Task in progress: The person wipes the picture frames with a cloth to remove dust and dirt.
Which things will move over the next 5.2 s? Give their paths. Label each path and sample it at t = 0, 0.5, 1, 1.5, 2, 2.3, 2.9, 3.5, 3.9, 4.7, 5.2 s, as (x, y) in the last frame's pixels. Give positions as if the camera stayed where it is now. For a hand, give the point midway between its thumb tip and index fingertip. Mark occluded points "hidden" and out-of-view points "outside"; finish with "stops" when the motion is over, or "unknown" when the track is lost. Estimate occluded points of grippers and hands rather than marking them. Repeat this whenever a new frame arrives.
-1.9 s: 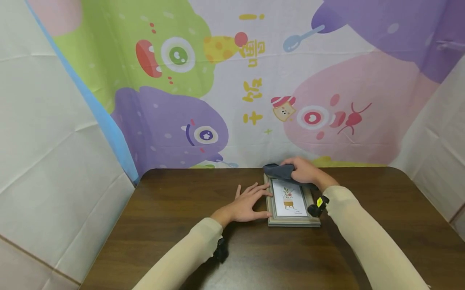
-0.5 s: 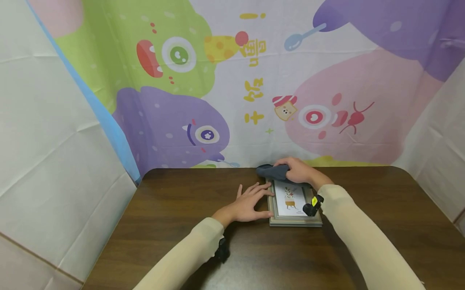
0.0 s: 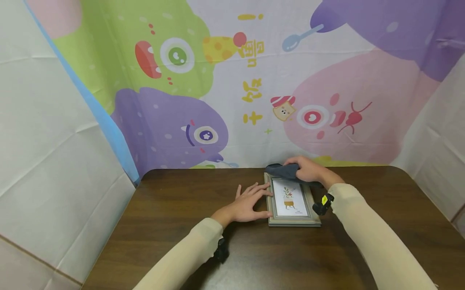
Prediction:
dark gray cloth: (284, 171) (290, 170) (292, 166) (290, 168) (290, 167) (290, 167) (283, 167) (273, 168) (270, 168) (276, 168) (288, 168)
right hand: (285, 170) (290, 168) (291, 161) (289, 164) (291, 162) (291, 161) (283, 163) (272, 164) (269, 165) (276, 164) (289, 162)

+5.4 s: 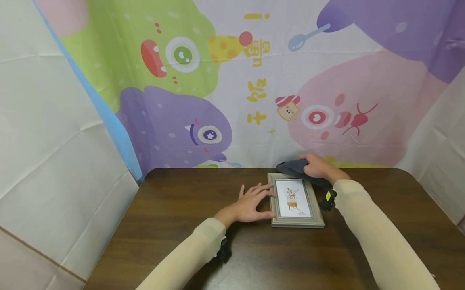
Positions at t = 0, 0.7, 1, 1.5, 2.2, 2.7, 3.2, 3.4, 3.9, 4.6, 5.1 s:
dark gray cloth: (296, 168) (291, 168) (282, 169) (274, 170) (278, 169) (288, 169) (293, 168) (297, 167) (309, 166) (313, 185) (313, 197)
right hand: (296, 163) (292, 164) (283, 165) (273, 167) (279, 164) (290, 163) (294, 163) (296, 162) (309, 160) (311, 178) (309, 190)

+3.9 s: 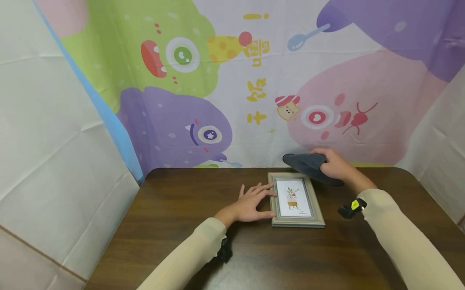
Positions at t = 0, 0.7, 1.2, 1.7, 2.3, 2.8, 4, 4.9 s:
dark gray cloth: (310, 166) (314, 184) (313, 197) (302, 214) (286, 240) (281, 255) (283, 255) (288, 256)
right hand: (309, 159) (311, 177) (309, 190) (299, 209) (290, 240) (266, 264) (266, 269) (279, 251)

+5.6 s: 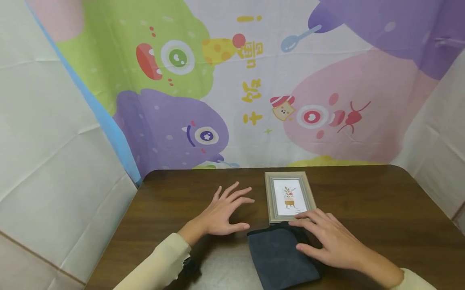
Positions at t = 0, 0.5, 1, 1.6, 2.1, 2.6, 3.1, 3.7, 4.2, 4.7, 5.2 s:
left hand: (248, 209) (251, 218) (258, 228) (271, 243) (273, 259) (276, 267) (277, 272) (275, 265) (276, 261) (275, 258) (276, 253)
right hand: (286, 230) (292, 216) (296, 205) (295, 191) (298, 188) (303, 191) stops

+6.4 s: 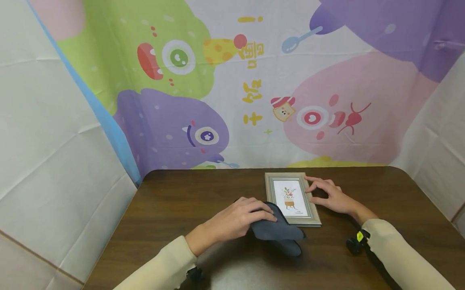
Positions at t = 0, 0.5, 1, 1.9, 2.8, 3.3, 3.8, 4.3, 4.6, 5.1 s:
dark gray cloth: (275, 226) (268, 208) (263, 190) (261, 167) (266, 181) (269, 183) (269, 183) (271, 195) (272, 202) (273, 210)
left hand: (263, 214) (255, 197) (251, 179) (250, 160) (257, 181) (260, 185) (260, 186) (261, 198) (260, 206) (260, 213)

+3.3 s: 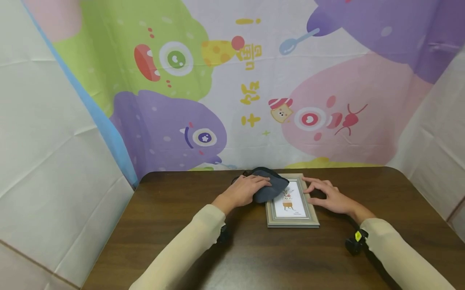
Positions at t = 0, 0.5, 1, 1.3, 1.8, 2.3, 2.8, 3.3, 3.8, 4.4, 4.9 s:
dark gray cloth: (267, 184) (267, 184) (269, 196) (270, 204) (272, 212) (271, 207) (269, 192) (268, 182) (267, 184) (270, 196) (272, 210)
left hand: (258, 186) (258, 187) (259, 199) (259, 207) (258, 215) (259, 209) (259, 194) (259, 184) (259, 186) (260, 199) (261, 213)

